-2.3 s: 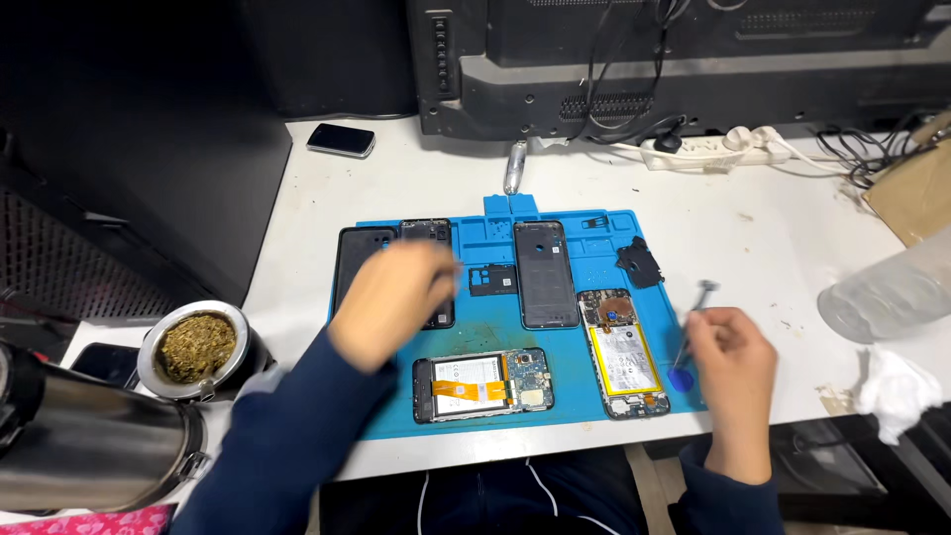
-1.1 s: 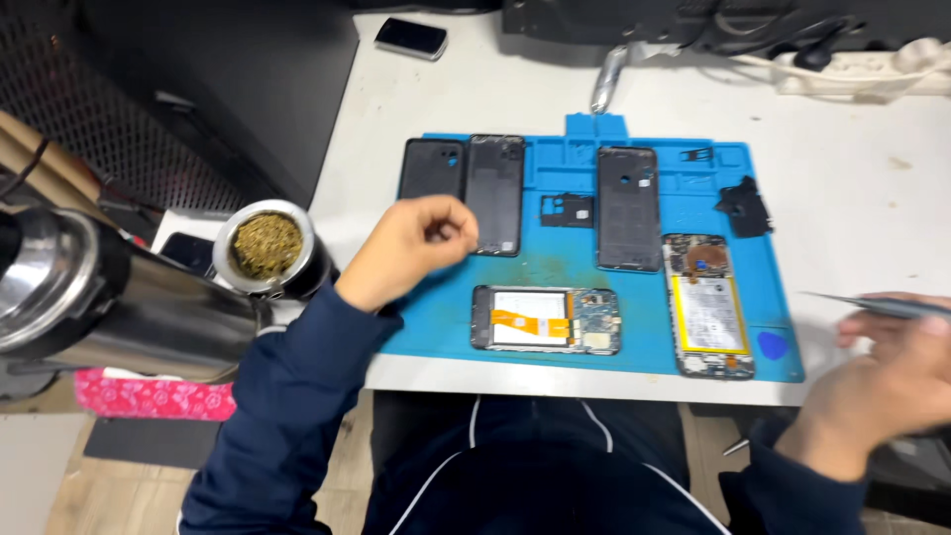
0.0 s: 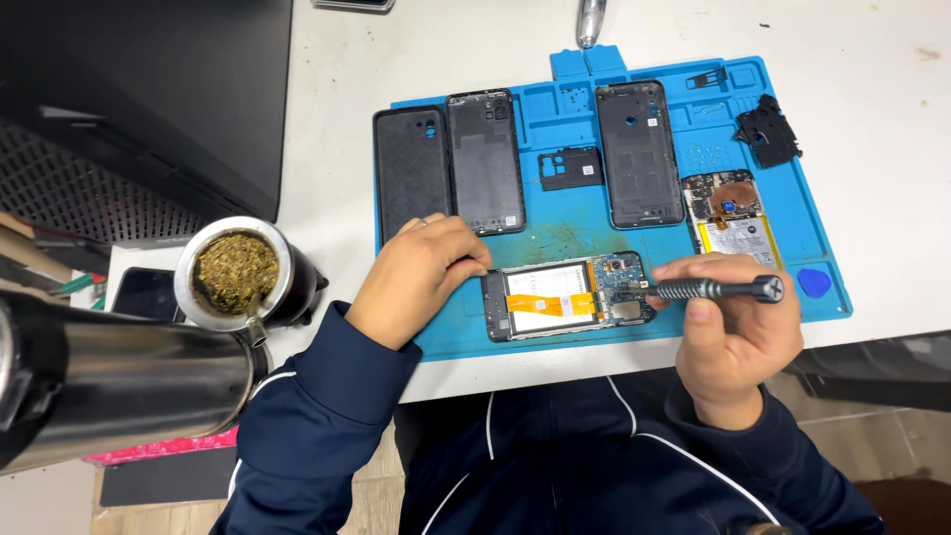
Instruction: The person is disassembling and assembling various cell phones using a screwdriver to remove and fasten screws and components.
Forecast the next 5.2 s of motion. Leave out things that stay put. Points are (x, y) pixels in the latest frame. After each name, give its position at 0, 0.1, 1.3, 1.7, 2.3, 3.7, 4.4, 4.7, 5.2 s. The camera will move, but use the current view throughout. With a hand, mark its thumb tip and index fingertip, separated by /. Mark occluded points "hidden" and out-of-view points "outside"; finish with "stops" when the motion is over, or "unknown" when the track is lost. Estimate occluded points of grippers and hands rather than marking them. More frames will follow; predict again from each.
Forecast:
left hand: (484, 262)/(481, 270) (485, 262)/(482, 271) (492, 276)/(493, 281) (484, 264)/(485, 269) (487, 266)/(488, 271) (482, 268)/(485, 262) (487, 266)/(486, 267) (476, 255)/(484, 255) (465, 247)/(472, 242)

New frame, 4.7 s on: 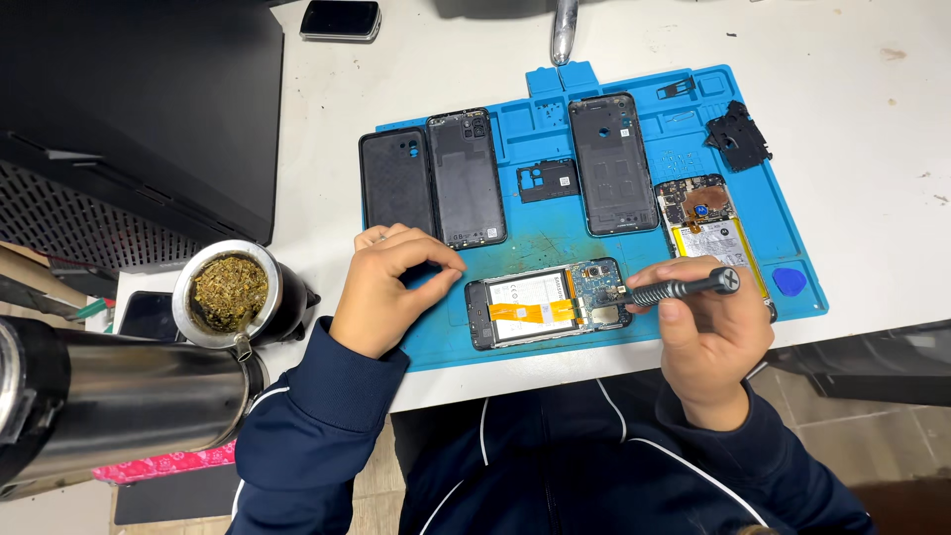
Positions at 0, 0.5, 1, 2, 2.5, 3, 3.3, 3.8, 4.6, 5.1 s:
black and silver precision screwdriver: (666, 291) (661, 291) (660, 290) (658, 289) (656, 288) (661, 288) (661, 290) (653, 290) (594, 277) (478, 237)
left hand: (457, 267)/(463, 267) (443, 260)/(448, 255) (434, 258)/(435, 251) (461, 270)/(463, 275) (464, 278)/(468, 277) (465, 286)/(468, 283) (460, 294)/(468, 290) (460, 290)/(469, 289) (455, 288)/(458, 281) (465, 297)/(459, 286)
right hand: (668, 295)/(669, 280) (662, 297)/(661, 278) (660, 295)/(661, 278) (659, 294)/(665, 275) (658, 294)/(660, 276) (660, 295)/(660, 277) (655, 295)/(654, 277) (653, 295)/(651, 275) (588, 286)/(592, 264) (473, 253)/(467, 232)

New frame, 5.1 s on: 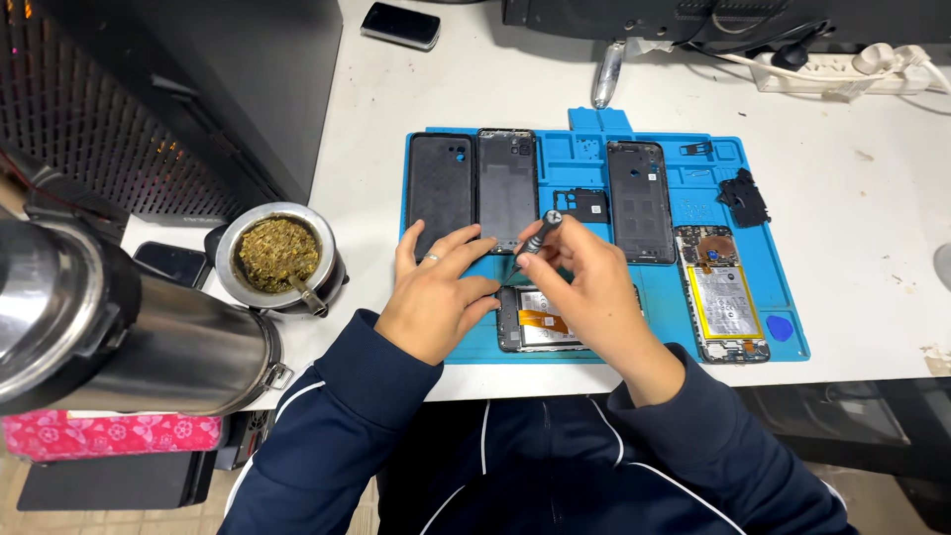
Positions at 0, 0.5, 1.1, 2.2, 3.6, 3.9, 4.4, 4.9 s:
left hand: (495, 301)/(491, 290) (492, 303)/(491, 292) (494, 301)/(492, 291) (485, 318)/(492, 296) (507, 355)/(514, 334) stops
right hand: (526, 258)/(522, 237) (532, 257)/(527, 236) (526, 257)/(522, 239) (510, 260)/(524, 252) (485, 265)/(498, 269) (533, 251)/(515, 254) (497, 257)/(496, 246) (501, 259)/(539, 270)

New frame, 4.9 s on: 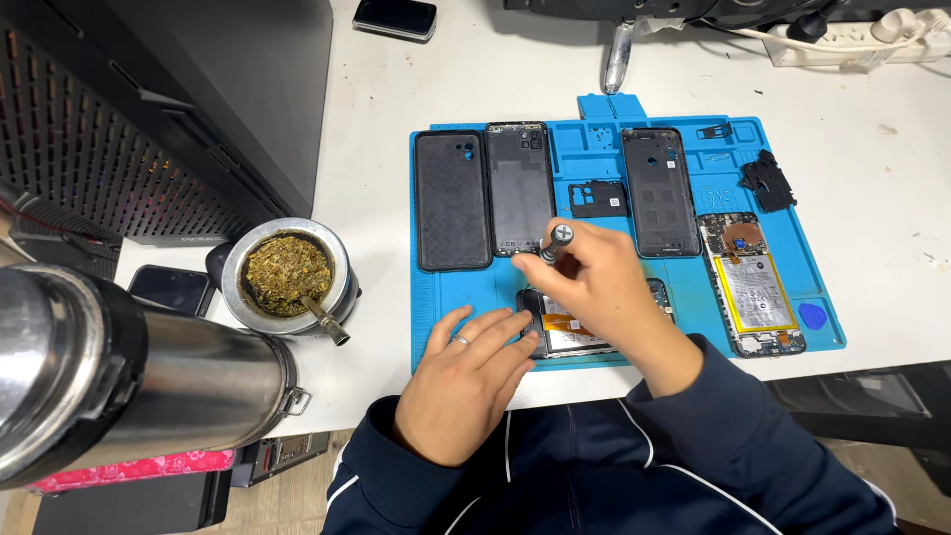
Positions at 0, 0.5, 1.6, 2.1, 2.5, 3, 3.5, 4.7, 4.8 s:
black and silver precision screwdriver: (550, 253) (573, 242) (556, 252) (548, 273) (547, 259) (556, 263) (543, 256) (571, 251) (565, 253)
right hand: (518, 261)/(559, 271) (587, 220)/(559, 243) (562, 236)/(541, 252) (513, 274)/(544, 283) (511, 268)/(523, 284) (529, 254)/(536, 263) (525, 263)/(536, 265) (569, 234)/(554, 262) (564, 235)/(548, 260)

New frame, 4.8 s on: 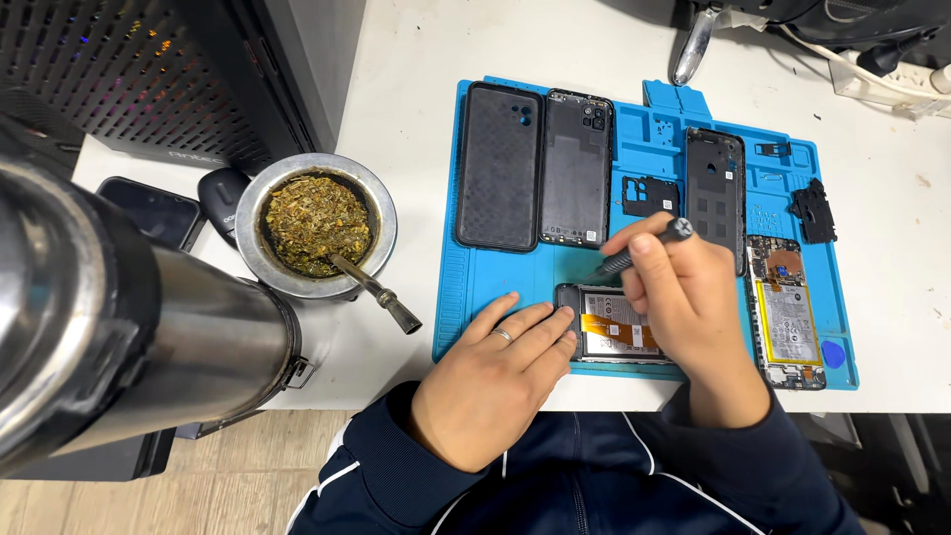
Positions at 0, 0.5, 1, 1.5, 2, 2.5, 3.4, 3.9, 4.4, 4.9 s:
black and silver precision screwdriver: (635, 254) (625, 253) (621, 261) (622, 283) (610, 268) (628, 257) (755, 315) (773, 360) (788, 382) (818, 372)
left hand: (560, 363)/(573, 343) (552, 362)/(572, 342) (561, 363)/(572, 340) (554, 363)/(571, 340) (557, 362)/(573, 341) (555, 364)/(574, 340) (571, 364)/(584, 348) (660, 132)/(662, 144) (658, 121)/(653, 132) (703, 121)/(715, 124)
right hand: (643, 235)/(608, 258) (633, 234)/(608, 292) (623, 246)/(596, 264) (582, 254)/(628, 295) (612, 266)/(582, 265) (596, 251)/(602, 262) (731, 286)/(712, 260) (750, 355)/(748, 331) (768, 372)/(759, 344) (801, 366)/(798, 342)

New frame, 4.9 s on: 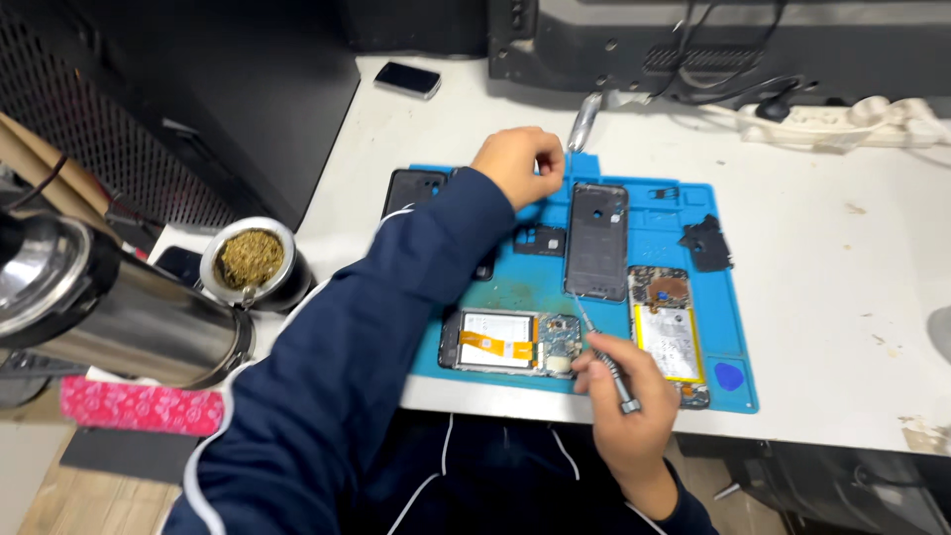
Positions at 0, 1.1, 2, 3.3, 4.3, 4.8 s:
black and silver precision screwdriver: (609, 366) (579, 358) (583, 359) (582, 357) (476, 318) (465, 326)
left hand: (548, 176)/(554, 177) (437, 350)/(432, 358) (432, 358)/(437, 359) (432, 366)/(436, 364) (444, 396)/(443, 360) (436, 395)/(437, 357)
right hand: (597, 361)/(590, 339) (566, 353)/(565, 336) (569, 351)/(564, 336) (569, 351)/(564, 336) (459, 324)/(459, 324) (449, 330)/(455, 334)

